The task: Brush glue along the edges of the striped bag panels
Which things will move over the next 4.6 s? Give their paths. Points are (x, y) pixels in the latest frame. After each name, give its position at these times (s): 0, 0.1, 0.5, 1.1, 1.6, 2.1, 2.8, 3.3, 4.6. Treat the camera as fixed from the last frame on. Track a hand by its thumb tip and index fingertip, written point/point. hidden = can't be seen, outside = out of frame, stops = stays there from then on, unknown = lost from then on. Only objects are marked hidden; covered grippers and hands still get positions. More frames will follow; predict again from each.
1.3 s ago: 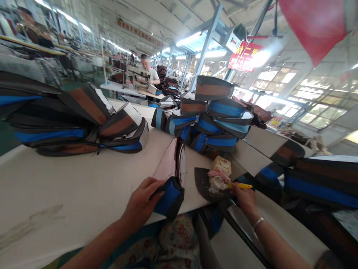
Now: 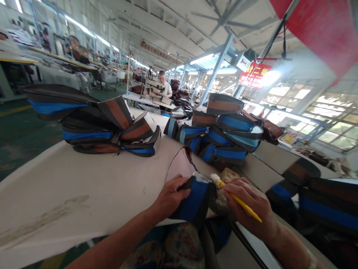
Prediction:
yellow-handled glue brush: (235, 197) (239, 199) (241, 195) (213, 184) (217, 180) (210, 176) (230, 178) (226, 175) (249, 172)
black bag panel with blue and brown stripe: (187, 187) (188, 187) (188, 187) (183, 185) (183, 186) (183, 189) (174, 184) (177, 185) (164, 177)
left hand: (191, 190)/(194, 192) (192, 190)/(195, 191) (190, 189)/(195, 184) (196, 202)/(200, 193) (199, 208)/(201, 202) (196, 215)/(198, 207) (149, 188)/(148, 182) (170, 181)/(174, 178) (141, 152)/(143, 149)
right hand: (225, 194)/(222, 191) (228, 194)/(225, 190) (232, 192)/(229, 188) (210, 182)/(210, 186) (209, 178)/(210, 182) (204, 177)/(207, 182) (220, 172)/(221, 173) (214, 170)/(215, 174) (237, 164)/(235, 166)

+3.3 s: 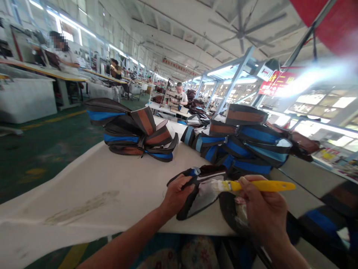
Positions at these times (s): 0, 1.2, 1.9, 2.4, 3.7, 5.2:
yellow-handled glue brush: (255, 186) (282, 185) (271, 199) (222, 181) (230, 194) (214, 183)
black bag panel with blue and brown stripe: (200, 191) (185, 182) (183, 177) (184, 188) stops
left hand: (193, 186)/(197, 183) (166, 155)/(167, 153) (203, 197)/(206, 192) (189, 204)/(197, 196) (192, 198)/(199, 191) (191, 215)/(197, 209)
right hand: (242, 180)/(241, 183) (268, 175)/(266, 178) (261, 189)/(262, 192) (216, 176)/(217, 181) (221, 189)/(220, 190) (210, 181)/(213, 187)

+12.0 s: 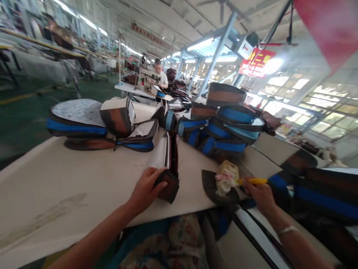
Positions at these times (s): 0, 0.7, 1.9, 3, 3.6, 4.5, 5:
yellow-handled glue brush: (249, 182) (234, 184) (210, 177) (219, 192) (222, 174) (219, 177) (215, 181)
black bag panel with blue and brown stripe: (167, 164) (169, 162) (173, 178) (173, 180) (176, 183) (157, 181) (158, 180)
left hand: (164, 181)/(167, 169) (162, 179)/(167, 170) (182, 182)/(183, 186) (181, 181)/(179, 189) (191, 202)/(191, 198) (135, 192)/(139, 190) (152, 188)/(153, 185)
right hand: (244, 179)/(244, 180) (228, 182)/(230, 183) (204, 177)/(198, 175) (211, 187)/(205, 186) (210, 177)/(211, 183) (214, 174)/(214, 172) (205, 177)/(205, 176)

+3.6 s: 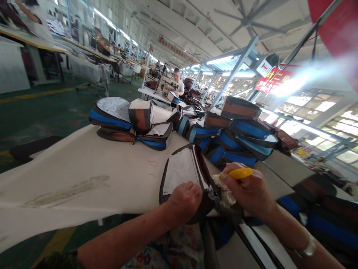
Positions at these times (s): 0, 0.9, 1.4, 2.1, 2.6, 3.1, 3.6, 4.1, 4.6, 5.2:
yellow-handled glue brush: (233, 175) (230, 178) (227, 179) (207, 162) (224, 174) (240, 185) (195, 177) (206, 173) (226, 177) (199, 191)
black bag panel with blue and brown stripe: (187, 179) (173, 173) (174, 173) (177, 182) (169, 185) (152, 184) (154, 180) (154, 181) (158, 181) (160, 180)
left hand: (199, 198)/(200, 195) (155, 178)/(158, 178) (169, 178)/(169, 176) (172, 177)/(173, 180) (151, 151)/(148, 153) (143, 204)/(141, 183) (166, 202)/(171, 193) (163, 201)/(169, 194) (166, 203)/(175, 193) (175, 208)/(179, 205)
right hand: (222, 175)/(223, 181) (226, 173)/(225, 174) (219, 173)/(218, 174) (202, 160)/(199, 164) unknown

